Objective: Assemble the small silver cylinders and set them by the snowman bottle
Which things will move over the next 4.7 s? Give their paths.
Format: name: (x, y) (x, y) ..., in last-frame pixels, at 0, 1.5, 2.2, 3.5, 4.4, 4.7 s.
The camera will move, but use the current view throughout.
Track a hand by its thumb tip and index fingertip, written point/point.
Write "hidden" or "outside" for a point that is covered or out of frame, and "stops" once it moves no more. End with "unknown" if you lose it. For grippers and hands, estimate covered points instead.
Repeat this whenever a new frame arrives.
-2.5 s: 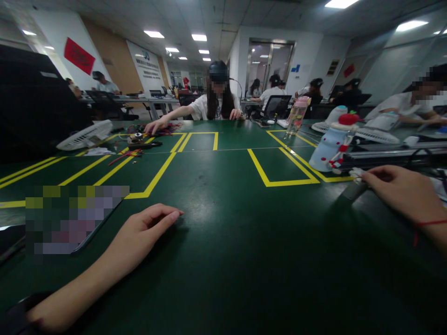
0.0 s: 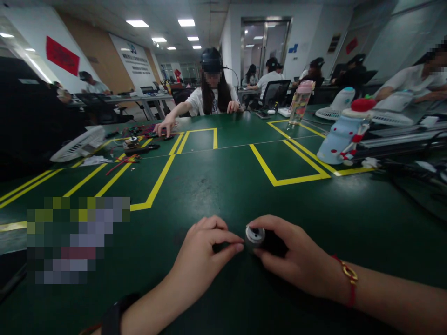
small silver cylindrical motor: (254, 236) hidden (380, 183) (253, 239) (374, 181) (375, 183)
left hand: (240, 244)/(244, 244) (190, 221)/(193, 219) (188, 223)/(191, 219) (252, 237)/(255, 233) (193, 229)/(196, 224) (193, 228)/(195, 229)
right hand: (262, 254)/(250, 230) (355, 172)/(353, 168) (393, 169)/(402, 170) (253, 263)/(250, 223) (362, 183)/(376, 172) (296, 219)/(293, 195)

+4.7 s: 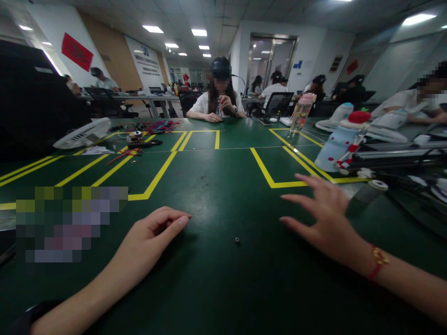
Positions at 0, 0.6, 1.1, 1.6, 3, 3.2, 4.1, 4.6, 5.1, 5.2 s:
small silver cylindrical motor: (371, 191) (371, 191) (371, 191) (371, 191) (250, 236) (250, 237) (337, 207) (370, 195) stops
tiny metal ring gear: (237, 240) (237, 240) (237, 240) (237, 240) (237, 240) (237, 240) (237, 240) (283, 208) hidden hidden
left hand: (189, 218)/(191, 221) (189, 218)/(190, 226) (188, 220)/(188, 226) (187, 220)/(188, 226) (234, 230)/(239, 233) (237, 243)/(240, 247) (182, 212)/(186, 217) (183, 214)/(186, 221) stops
right hand: (291, 219)/(290, 196) (379, 180)/(385, 179) (385, 180)/(390, 181) (380, 185)/(386, 184) (251, 260)/(246, 228) (254, 260)/(246, 229) (330, 204)/(348, 176) (290, 211)/(286, 206) (376, 186)/(378, 184) (375, 187)/(377, 185)

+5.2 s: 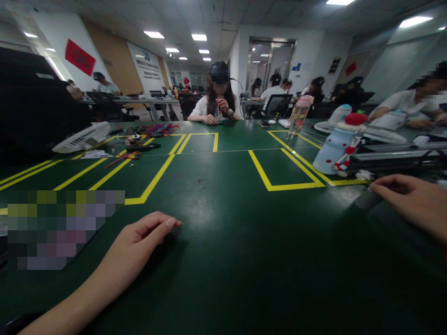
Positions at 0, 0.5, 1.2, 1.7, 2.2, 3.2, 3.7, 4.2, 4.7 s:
small silver cylindrical motor: (368, 198) (368, 198) (368, 198) (315, 208) (244, 240) (292, 203) (324, 196) (357, 189) (357, 189)
tiny metal ring gear: hidden hidden hidden hidden (245, 232) (231, 251) (231, 251) (295, 198) hidden
left hand: (176, 221)/(178, 227) (175, 220)/(179, 226) (175, 222)/(179, 228) (179, 222)/(182, 229) (214, 233)/(220, 223) (204, 230)/(207, 221) (184, 223)/(185, 226) (185, 226)/(186, 231) (184, 227)/(185, 231)
right hand: (373, 189)/(375, 187) (381, 189)/(385, 189) (379, 193)/(379, 189) (320, 222)/(324, 202) (247, 267)/(245, 226) (294, 216)/(293, 192) (309, 208)/(313, 184) (304, 203)/(301, 198) (365, 181)/(365, 180)

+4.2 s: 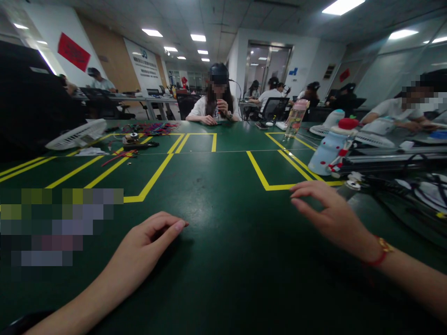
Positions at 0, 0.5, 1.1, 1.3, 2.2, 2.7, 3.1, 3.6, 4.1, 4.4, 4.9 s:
small silver cylindrical motor: (349, 189) (349, 189) (347, 191) (346, 191) (266, 220) (237, 243) (244, 237) (283, 208) (355, 191) stops
tiny metal ring gear: (291, 197) hidden hidden hidden hidden (236, 236) (233, 243) (230, 251) (230, 251) (230, 251) hidden
left hand: (185, 224)/(186, 229) (184, 225)/(184, 229) (185, 226)/(186, 231) (185, 225)/(187, 231) (197, 231)/(200, 221) (233, 242)/(239, 231) (226, 241)/(230, 240) (201, 227)/(206, 219) (183, 219)/(188, 225) (182, 220)/(186, 227) (181, 219)/(186, 228)
right hand: (300, 203)/(296, 197) (356, 183)/(357, 182) (352, 188)/(352, 177) (347, 190)/(351, 184) (270, 225)/(271, 203) (239, 265)/(238, 233) (246, 257)/(243, 223) (284, 220)/(283, 196) (341, 190)/(359, 171) (260, 246)/(252, 223) (357, 176)/(360, 173)

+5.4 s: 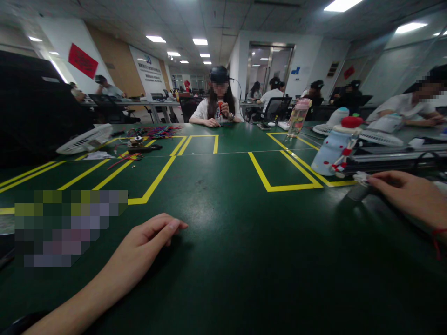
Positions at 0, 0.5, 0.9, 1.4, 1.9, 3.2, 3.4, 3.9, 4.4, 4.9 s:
small silver cylindrical motor: (359, 191) (359, 191) (353, 184) (241, 239) (242, 238) (357, 188) stops
tiny metal ring gear: hidden hidden hidden hidden (241, 230) (229, 248) stops
left hand: (181, 222)/(186, 229) (181, 222)/(186, 231) (182, 224)/(188, 232) (192, 228)/(195, 231) (233, 223)/(238, 225) (185, 220)/(188, 217) (185, 220)/(188, 219) (187, 221)/(188, 220) stops
right hand: (368, 181)/(371, 182) (369, 181)/(366, 179) (350, 188)/(363, 181) (244, 257)/(239, 233) (245, 256)/(237, 224) (258, 247)/(247, 224) (234, 249)/(231, 250) (363, 178)/(368, 180) (368, 179)/(364, 175) (358, 183)/(365, 181)

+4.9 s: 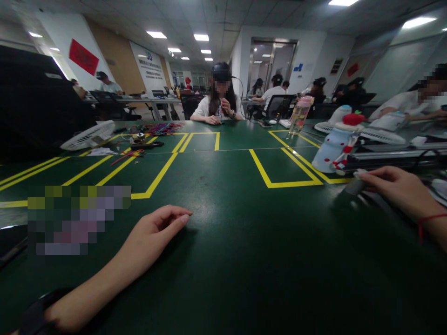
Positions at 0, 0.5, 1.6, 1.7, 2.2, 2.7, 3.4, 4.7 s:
small silver cylindrical motor: (356, 185) (275, 204) (243, 230) (254, 218) (355, 180) (353, 183) stops
tiny metal ring gear: (230, 240) (230, 240) (230, 240) (230, 240) (230, 240) (248, 219) hidden hidden
left hand: (189, 217)/(191, 216) (191, 217)/(192, 217) (234, 238)/(236, 237) (231, 236)/(234, 229) (191, 213)/(195, 214) (189, 215)/(194, 216) (190, 219)/(195, 222) (189, 220)/(194, 219)
right hand: (357, 179)/(365, 178) (278, 212)/(283, 194) (242, 246)/(240, 220) (252, 229)/(254, 206) (340, 181)/(352, 168) (252, 222)/(251, 218) (359, 173)/(365, 174) (359, 181)/(361, 177)

